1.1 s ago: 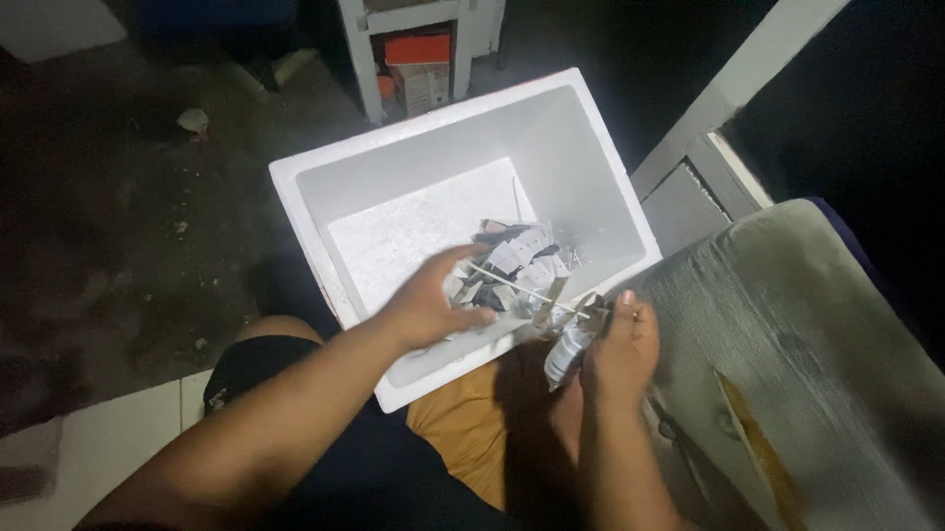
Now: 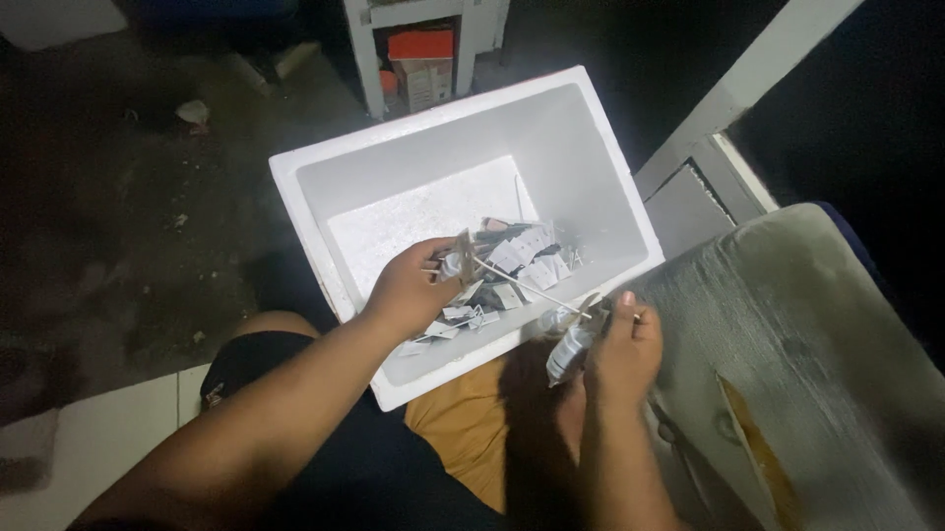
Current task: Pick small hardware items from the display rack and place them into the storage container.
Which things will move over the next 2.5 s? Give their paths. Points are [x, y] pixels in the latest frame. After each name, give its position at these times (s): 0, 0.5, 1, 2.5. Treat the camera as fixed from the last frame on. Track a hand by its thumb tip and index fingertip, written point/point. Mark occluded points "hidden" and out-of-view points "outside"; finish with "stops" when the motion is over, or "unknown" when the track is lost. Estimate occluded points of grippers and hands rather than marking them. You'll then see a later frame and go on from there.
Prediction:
white metal display hook: [534, 291] [526, 293] [518, 308] [505, 290]
small carded gray hardware item: [456, 263] [450, 273] [443, 284] [443, 284]
small carded gray hardware item: [555, 320] [544, 318] [531, 321] hidden
small carded gray hardware item: [570, 348] [560, 352] [553, 357] [538, 340]
left hand: [465, 281]/[454, 243] [476, 317]/[461, 271] [516, 338]/[535, 302] [545, 364]/[542, 317]
right hand: [628, 297]/[613, 320] [615, 294]/[600, 320] [600, 296]/[584, 321] [603, 297]/[587, 318]

